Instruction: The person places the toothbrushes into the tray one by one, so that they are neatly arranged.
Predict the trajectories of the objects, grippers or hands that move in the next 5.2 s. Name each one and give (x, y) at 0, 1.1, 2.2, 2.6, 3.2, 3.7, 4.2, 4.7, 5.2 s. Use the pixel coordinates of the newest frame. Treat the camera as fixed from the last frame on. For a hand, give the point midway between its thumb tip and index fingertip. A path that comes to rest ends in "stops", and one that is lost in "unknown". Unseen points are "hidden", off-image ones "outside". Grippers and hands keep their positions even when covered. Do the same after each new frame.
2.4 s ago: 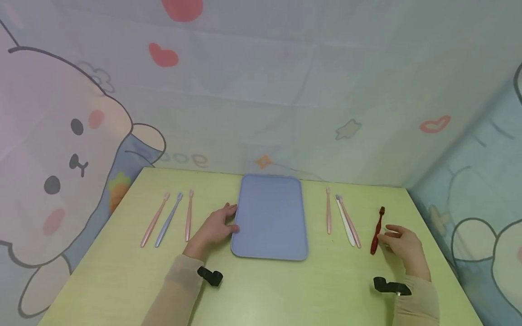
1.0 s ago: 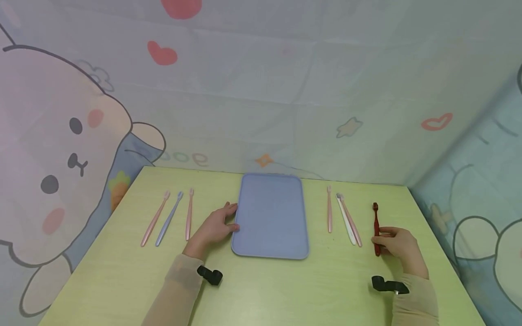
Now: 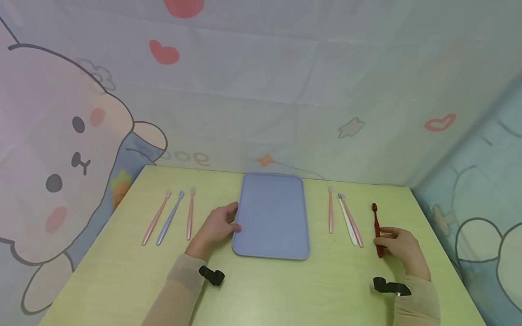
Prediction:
dark red toothbrush: (378, 230) (375, 226) (322, 218) (303, 221) (279, 221) (261, 215) (247, 215) (244, 216) (241, 215)
right hand: (369, 230) (367, 227) (321, 216) (303, 220) (279, 218) (262, 214) (248, 212) (245, 213) (242, 214)

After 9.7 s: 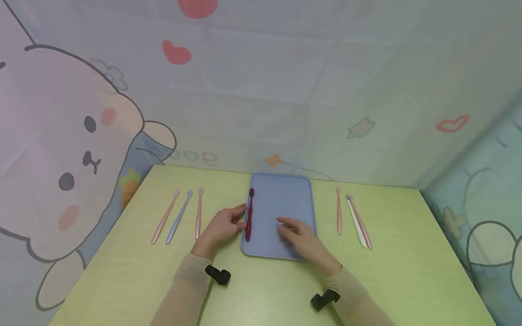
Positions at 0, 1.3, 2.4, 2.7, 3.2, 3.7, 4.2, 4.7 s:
right hand: (276, 220) (353, 205) (357, 218) (356, 220) (359, 222) stops

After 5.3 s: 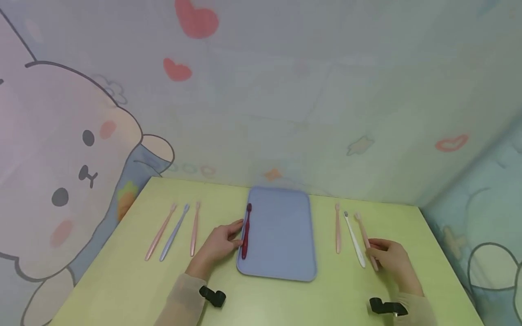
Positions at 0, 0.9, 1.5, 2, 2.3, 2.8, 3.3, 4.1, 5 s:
pink toothbrush: (366, 242) (363, 235) (346, 230) (326, 233) (316, 234) (300, 236) (279, 237) (268, 237) (258, 234)
right hand: (359, 239) (354, 233) (339, 226) (321, 228) (311, 229) (296, 230) (277, 234) (266, 234) (256, 230)

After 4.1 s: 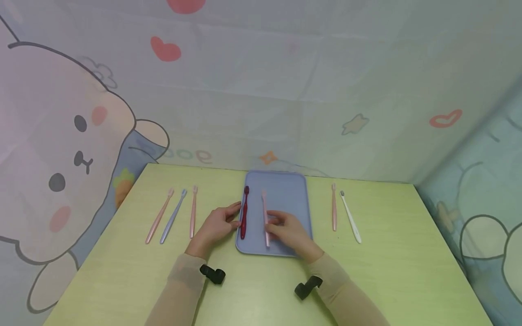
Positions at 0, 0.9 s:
pink toothbrush: (266, 219) (256, 217)
right hand: (264, 216) (254, 213)

